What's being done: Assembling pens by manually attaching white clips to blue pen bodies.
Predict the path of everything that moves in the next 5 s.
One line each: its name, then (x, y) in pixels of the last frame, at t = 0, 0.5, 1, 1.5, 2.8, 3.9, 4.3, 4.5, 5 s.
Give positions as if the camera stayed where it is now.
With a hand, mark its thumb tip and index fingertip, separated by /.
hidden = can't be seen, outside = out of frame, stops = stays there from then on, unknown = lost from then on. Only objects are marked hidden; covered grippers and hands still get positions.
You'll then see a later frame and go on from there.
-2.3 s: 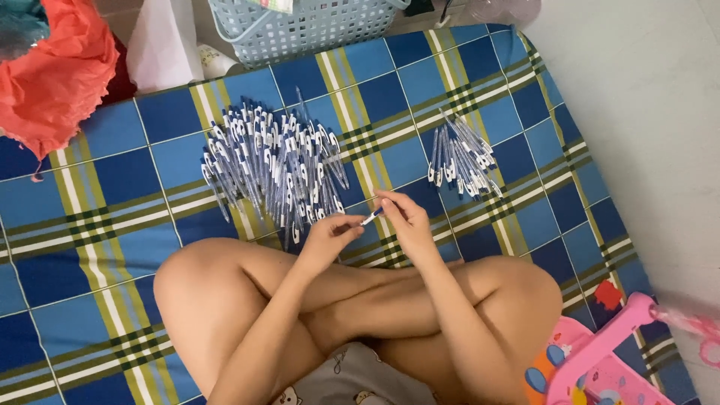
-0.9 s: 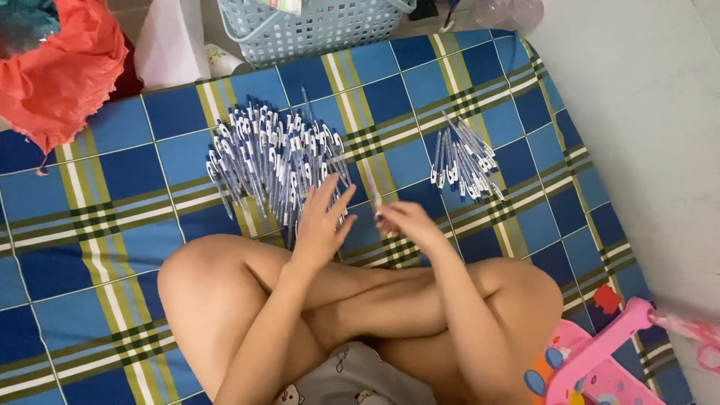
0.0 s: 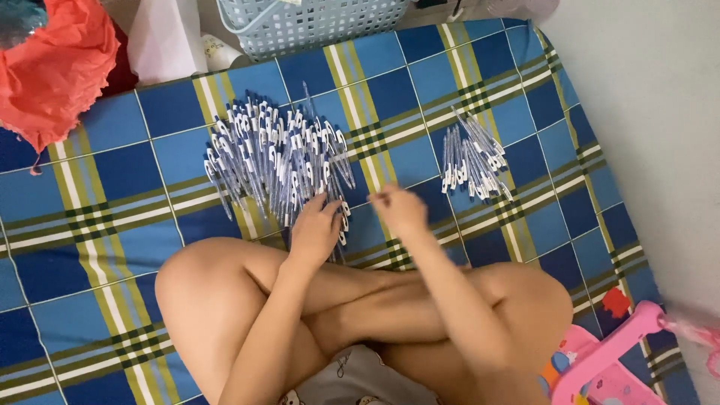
blue pen with white clip: (341, 202) (357, 208) (374, 220) (367, 218) (349, 209) (358, 215) (364, 218) (363, 219) (370, 221)
left hand: (339, 214)/(340, 203) (348, 217)/(358, 202) (373, 225)/(380, 214) (369, 221)/(375, 213) (346, 212)/(352, 206) (360, 222)/(362, 210) (363, 223)/(367, 212) (364, 225)/(367, 214) (370, 231)/(371, 218)
right hand: (367, 199)/(377, 204) (360, 219)/(367, 221) (393, 213)/(395, 223) (424, 194)/(418, 192) (424, 198)/(420, 196) (431, 189)/(426, 195) (395, 206)/(402, 190) (417, 199)/(400, 185) (394, 204)/(384, 197)

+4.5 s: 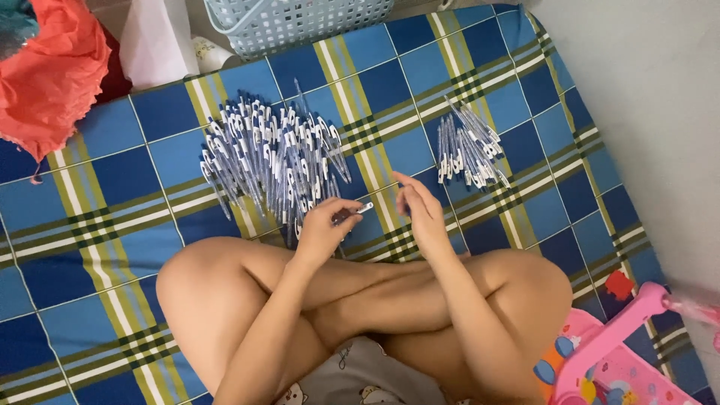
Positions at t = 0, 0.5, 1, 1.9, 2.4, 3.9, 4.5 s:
blue pen with white clip: (358, 210) (364, 212) (356, 211) (413, 162) (429, 154) hidden hidden
blue pen with white clip: hidden hidden hidden (341, 220) (341, 220) (364, 210) (368, 205)
left hand: (359, 217)/(362, 206) (365, 222)/(366, 210) (356, 217)/(358, 209) (337, 198)/(330, 166) (339, 198)/(328, 180) (353, 223)/(366, 202) (365, 211)/(367, 206)
right hand: (410, 188)/(393, 175) (387, 194)/(377, 187) (383, 207)/(381, 210) (410, 185)/(411, 191) (410, 176)/(416, 182) (368, 219)/(374, 217) (396, 198)/(391, 194)

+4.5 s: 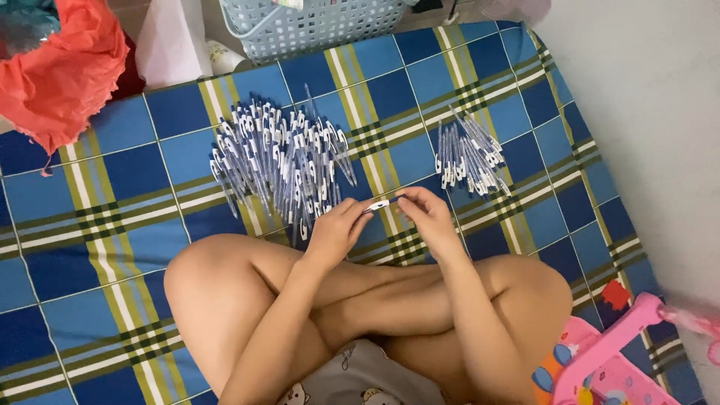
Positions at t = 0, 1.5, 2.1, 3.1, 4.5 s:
blue pen with white clip: (376, 206) (367, 208) (380, 195) (341, 193) (359, 206)
left hand: (372, 213)/(373, 208) (366, 214)/(371, 200) (366, 184)/(370, 191) (336, 192)/(339, 183) (358, 213)/(360, 201)
right hand: (401, 201)/(396, 197) (457, 175)/(453, 171) (395, 192)/(386, 195) (409, 186)/(406, 182) (386, 190)/(383, 182)

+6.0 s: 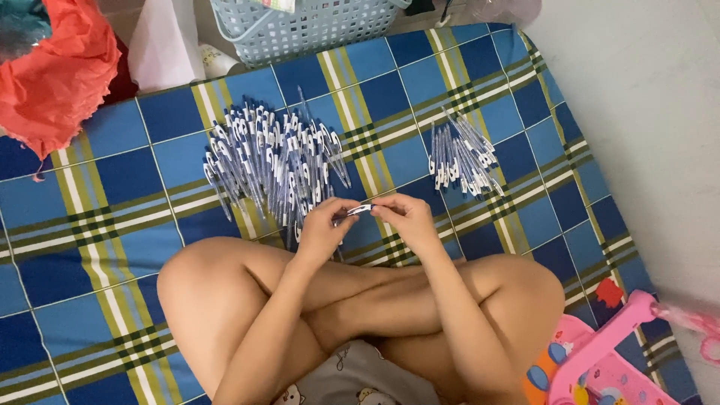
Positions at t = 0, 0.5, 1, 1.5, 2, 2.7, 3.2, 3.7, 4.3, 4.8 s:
blue pen with white clip: (357, 210) (369, 203) (428, 169) (421, 167) stops
blue pen with white clip: hidden hidden hidden (345, 214) (371, 213) (374, 214) (367, 216) (363, 199) (328, 191) (338, 202)
left hand: (355, 216)/(361, 205) (355, 205)/(366, 189) (345, 228)/(342, 209) (341, 235)/(347, 225) (372, 222)/(369, 216) (374, 216)/(376, 216) (373, 222)/(374, 213) (357, 198)/(359, 203) (331, 196)/(332, 183) (333, 202)/(338, 189)
right hand: (376, 209)/(372, 202) (373, 210)/(371, 209) (419, 186)/(416, 194) (371, 230)/(375, 229) (384, 207)/(388, 204) (392, 201)/(391, 200) (421, 193)/(418, 188) (375, 209)/(366, 211) (401, 193)/(396, 195) (396, 196)/(392, 202)

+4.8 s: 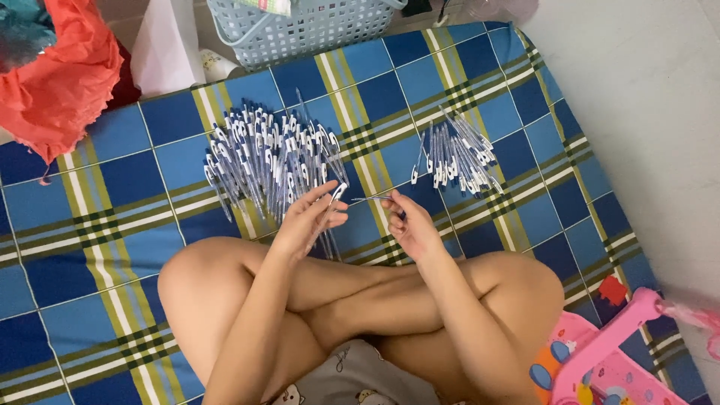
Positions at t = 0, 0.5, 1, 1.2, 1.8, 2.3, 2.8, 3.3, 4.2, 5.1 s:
blue pen with white clip: (334, 198) (341, 211) (345, 214) (345, 214) (360, 219) (351, 217) (348, 215) (353, 219) (396, 168) (428, 165)
left hand: (330, 198)/(335, 185) (347, 220)/(345, 197) (351, 223)/(353, 207) (351, 222)/(353, 208) (366, 231)/(365, 216) (358, 226)/(359, 212) (349, 222)/(354, 212) (350, 221)/(356, 216) (320, 204)/(322, 190) (331, 223)/(330, 211)
right hand: (392, 191)/(388, 198) (403, 185)/(397, 191) (387, 198)/(376, 193) (401, 196)/(385, 186) (392, 193)/(379, 193) (379, 201)/(370, 192) (381, 207)/(376, 201) (374, 216)/(369, 222) (396, 188)/(401, 194) (401, 195)/(415, 212)

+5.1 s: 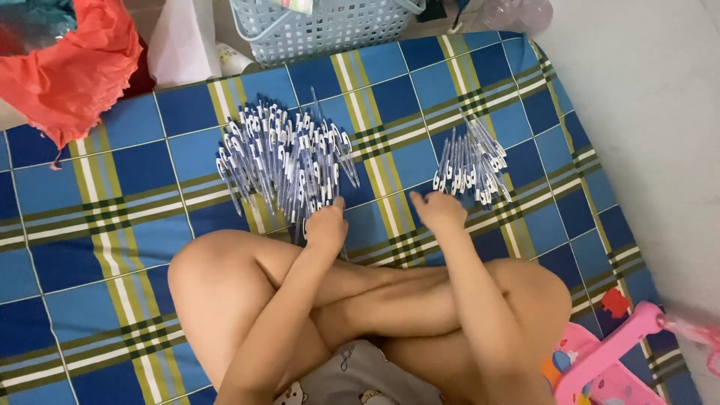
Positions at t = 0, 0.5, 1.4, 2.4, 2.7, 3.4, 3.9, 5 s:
blue pen with white clip: (336, 191) (376, 221) (379, 211) (364, 206) (349, 194) (338, 193) (347, 192) (358, 204)
left hand: (340, 223)/(339, 210) (376, 236)/(375, 225) (377, 220)/(379, 216) (357, 197)/(356, 203) (342, 194)/(343, 193) (336, 186)/(354, 191) (352, 196)/(348, 189) (359, 208)/(358, 202)
right hand: (412, 198)/(424, 215) (380, 208)/(383, 208) (392, 199)/(394, 198) (380, 204)/(370, 208) (386, 207)/(382, 201) (412, 184)/(404, 192) (425, 183)/(414, 189) (424, 184)/(414, 191)

